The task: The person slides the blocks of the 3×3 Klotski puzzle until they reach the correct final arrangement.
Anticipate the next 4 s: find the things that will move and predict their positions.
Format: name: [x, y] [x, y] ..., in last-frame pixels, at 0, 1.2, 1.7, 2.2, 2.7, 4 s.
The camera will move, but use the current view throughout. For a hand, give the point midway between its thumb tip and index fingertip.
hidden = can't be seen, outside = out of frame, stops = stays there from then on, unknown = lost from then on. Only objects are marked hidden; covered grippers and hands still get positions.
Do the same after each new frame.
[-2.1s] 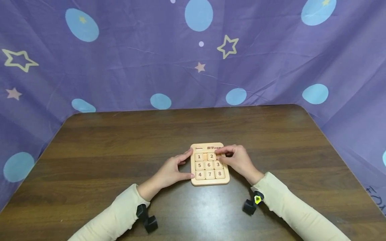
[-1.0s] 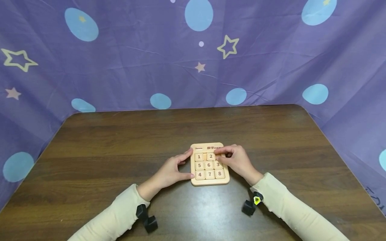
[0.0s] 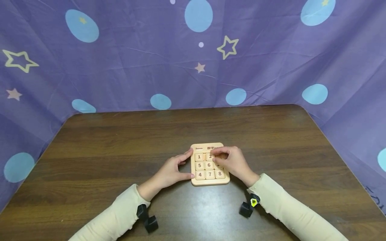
right hand: [208, 157] [208, 156] [207, 156] [209, 157] [214, 160] [216, 163]

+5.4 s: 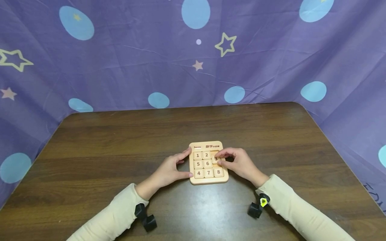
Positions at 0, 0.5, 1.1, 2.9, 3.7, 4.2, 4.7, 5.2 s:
right hand: [212, 160] [212, 158] [211, 155] [210, 155] [204, 160] [201, 163] stops

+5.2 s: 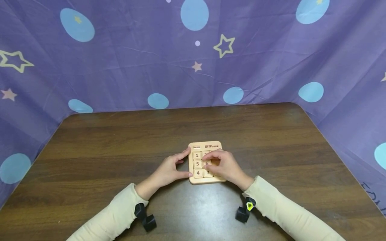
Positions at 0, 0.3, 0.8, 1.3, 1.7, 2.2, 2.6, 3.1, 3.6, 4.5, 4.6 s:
wooden tile number 6: [207, 163] [207, 163] [207, 164] [207, 164] [207, 164] [208, 164] [209, 163] [210, 164] [213, 164] [217, 163] [216, 163]
right hand: [199, 164] [199, 164] [199, 164] [199, 164] [199, 164] [199, 164] [200, 164] [201, 164] [205, 164] [208, 163] [208, 163]

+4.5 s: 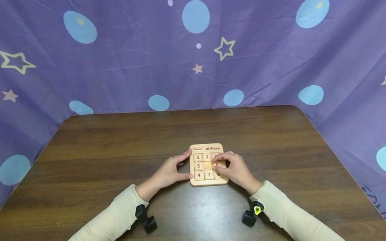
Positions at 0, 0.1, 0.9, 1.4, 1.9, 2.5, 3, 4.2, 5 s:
right hand: [208, 165] [208, 165] [194, 164] [190, 165] [190, 165] [190, 166] stops

